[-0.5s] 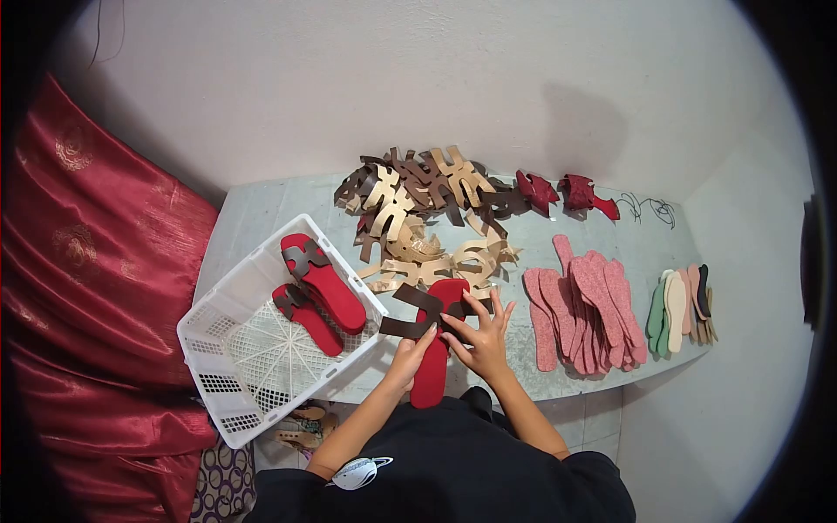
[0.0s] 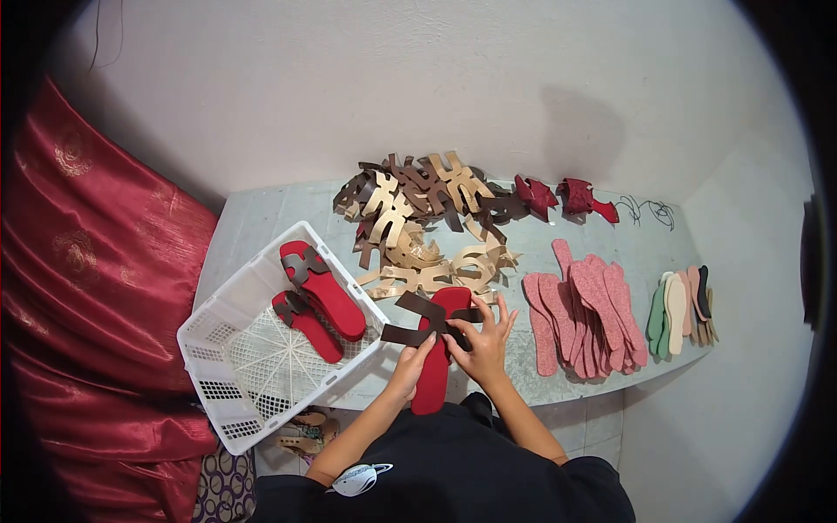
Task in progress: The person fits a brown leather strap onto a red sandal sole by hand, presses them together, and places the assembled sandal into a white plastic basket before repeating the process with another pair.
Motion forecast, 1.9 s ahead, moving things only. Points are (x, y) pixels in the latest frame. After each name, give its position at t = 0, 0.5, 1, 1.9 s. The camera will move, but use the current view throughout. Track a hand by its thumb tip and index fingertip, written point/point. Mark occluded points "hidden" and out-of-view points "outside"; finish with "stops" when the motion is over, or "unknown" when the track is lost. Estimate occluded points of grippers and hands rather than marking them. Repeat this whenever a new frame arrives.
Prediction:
dark brown leather H-shaped strap: (437, 322) (436, 320) (442, 318) (461, 344)
left hand: (432, 337)/(444, 336) (432, 338)/(439, 332) (440, 334)/(443, 328) (457, 362)/(461, 346)
right hand: (448, 339)/(452, 326) (447, 336)/(452, 323) (455, 332)/(460, 323) (482, 362)/(495, 352)

